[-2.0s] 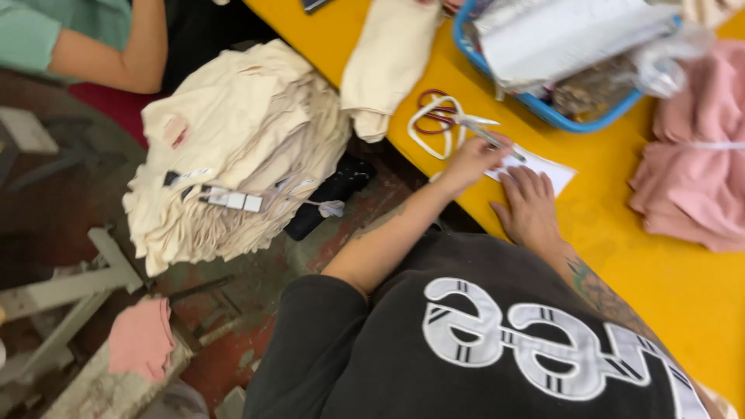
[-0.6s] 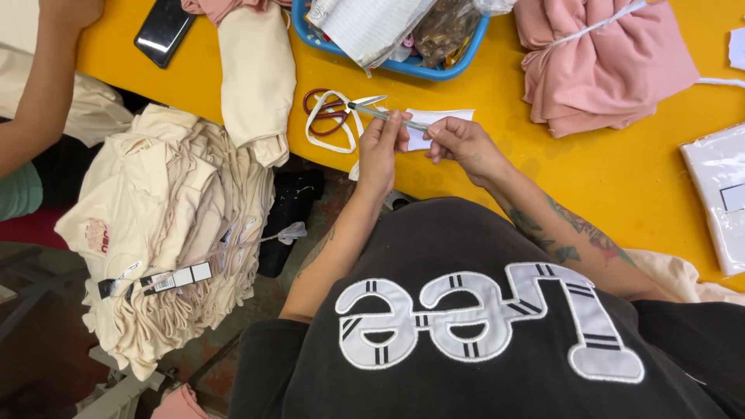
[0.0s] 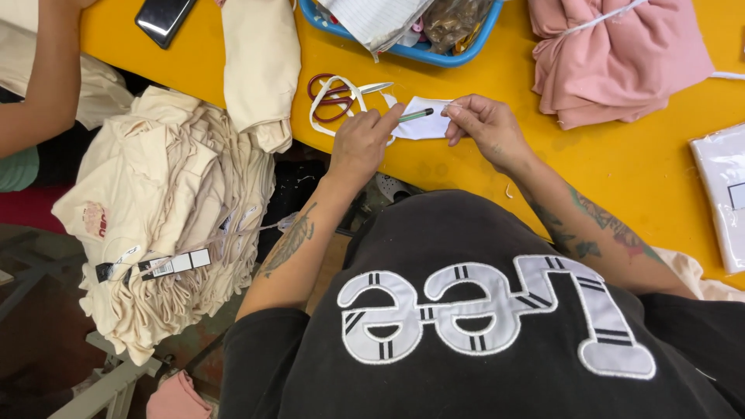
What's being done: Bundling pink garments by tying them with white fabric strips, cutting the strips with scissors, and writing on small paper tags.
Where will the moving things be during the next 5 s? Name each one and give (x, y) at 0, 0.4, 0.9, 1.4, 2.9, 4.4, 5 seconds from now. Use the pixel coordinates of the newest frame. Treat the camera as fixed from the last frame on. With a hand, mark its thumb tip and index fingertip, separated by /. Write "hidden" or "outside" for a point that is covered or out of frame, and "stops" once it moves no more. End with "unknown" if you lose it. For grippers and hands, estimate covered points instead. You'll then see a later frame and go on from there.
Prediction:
ballpoint pen: (413, 115) (425, 124) (430, 135) (373, 101) (385, 96) (397, 95) (404, 93)
left hand: (391, 121)/(401, 109) (403, 125)/(411, 119) (417, 142)/(422, 132) (410, 79)/(412, 94) (418, 90)/(406, 104) (428, 86)/(417, 102) (437, 92)/(424, 104)
right hand: (451, 109)/(445, 111) (445, 123)/(439, 123) (446, 130)/(438, 128) (408, 170)/(409, 126) (411, 178)/(408, 133) (424, 179)/(423, 132) (423, 179)/(423, 131)

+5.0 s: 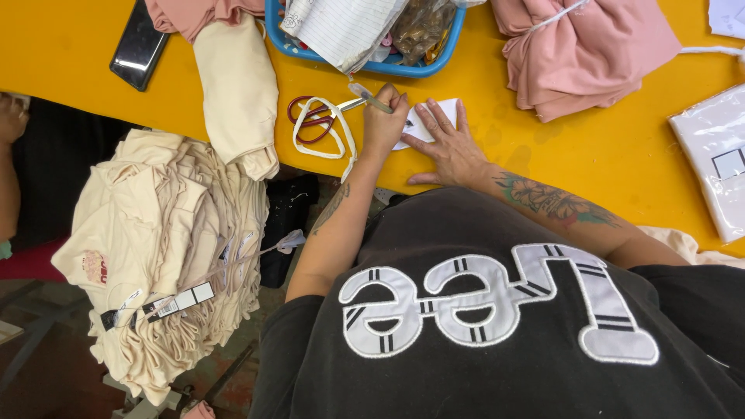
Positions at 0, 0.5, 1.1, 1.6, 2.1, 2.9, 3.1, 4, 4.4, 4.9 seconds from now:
ballpoint pen: (374, 100) (375, 96) (388, 95) (388, 97) (411, 89) (392, 103) (399, 101) (407, 105) (386, 108) (354, 98)
left hand: (405, 95)/(395, 109) (407, 90)/(397, 103) (418, 89)/(410, 103) (416, 93)/(406, 105) (436, 88)/(429, 97) (420, 93)/(410, 107) (426, 90)/(416, 104) (432, 92)/(423, 100) (410, 101)/(402, 109) (387, 104)/(372, 109)
right hand: (404, 183)/(397, 136) (410, 181)/(407, 134) (414, 181)/(409, 136) (414, 182)/(411, 135) (426, 188)/(422, 134) (426, 189)/(418, 134) (426, 191)/(416, 134) (427, 191)/(418, 131) (430, 192)/(415, 137) (451, 139)/(457, 115)

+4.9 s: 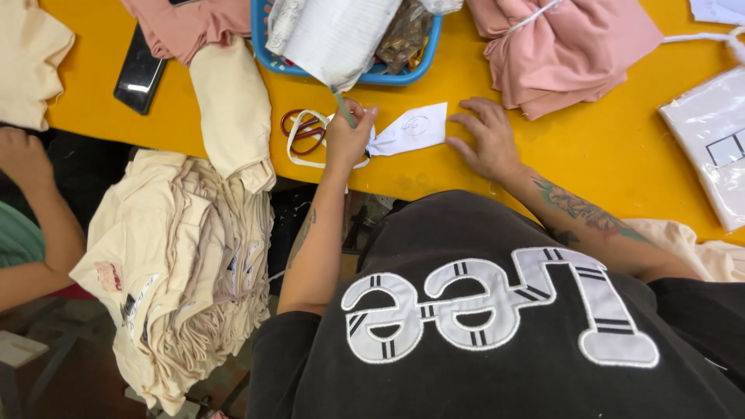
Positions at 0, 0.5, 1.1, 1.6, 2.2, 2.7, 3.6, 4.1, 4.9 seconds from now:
ballpoint pen: (343, 107) (367, 104) stops
white fabric tag: (410, 129) (407, 136) (443, 148) (497, 106) (527, 19) outside outside stops
tied bundle of pink garments: (559, 42) (559, 42) (559, 42) (552, 18) outside stops
left hand: (377, 111)/(364, 116) (338, 106)/(328, 99) (385, 129)/(380, 130) (476, 65)/(471, 66) (522, 12)/(528, 18) outside outside outside outside
right hand: (443, 141)/(447, 117) (448, 111)/(456, 106) (488, 143)/(488, 122) (554, 21)/(548, 12) (544, 11)/outside outside/(596, 2) outside outside outside

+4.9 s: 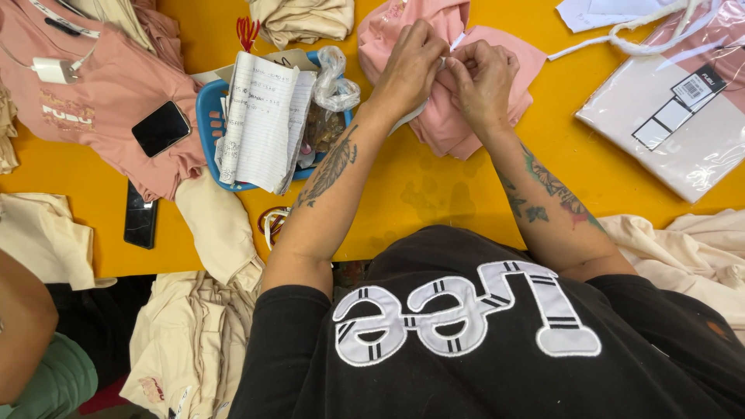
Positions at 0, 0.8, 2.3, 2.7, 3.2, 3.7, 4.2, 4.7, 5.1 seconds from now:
white fabric tag: (410, 114) (424, 100) (413, 113) (411, 113) hidden hidden hidden (386, 122) (440, 70)
left hand: (443, 55)/(442, 59) (430, 61)/(432, 39) (444, 54)/(452, 60) (448, 58)/(450, 60) (443, 64)/(446, 45) (443, 63)/(443, 60) (440, 54)/(440, 52) (445, 63)/(443, 62) (429, 74)/(431, 61)
right hand: (451, 62)/(456, 63) (450, 58)/(454, 64) (454, 65)/(463, 68) (445, 68)/(452, 43) (450, 54)/(457, 59) (451, 59)/(451, 61) (452, 56)/(452, 58) (446, 64)/(462, 71) (471, 64)/(468, 63)

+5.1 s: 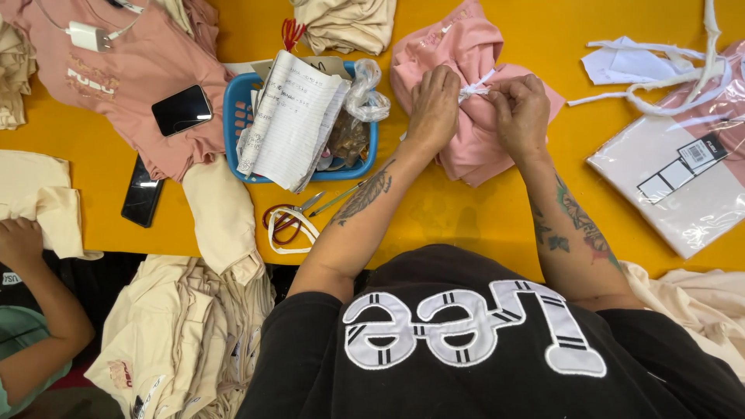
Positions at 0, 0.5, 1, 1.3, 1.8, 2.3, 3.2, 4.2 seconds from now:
white fabric tag: (463, 93) (452, 109) (459, 139) (487, 138) stops
tied bundle of pink garments: (470, 93) (466, 93) (459, 107) (468, 119) (504, 104) (478, 104) (465, 38) outside
left hand: (452, 95)/(456, 84) (449, 93)/(442, 80) (452, 148)/(451, 138) (435, 157)/(404, 125) (455, 130)/(451, 96) outside outside outside
right hand: (494, 92)/(491, 90) (491, 94)/(503, 71) (466, 124)/(482, 107) (484, 132)/(487, 116) (522, 139)/(513, 110) (527, 52)/(548, 48) (474, 57)/(481, 30) outside

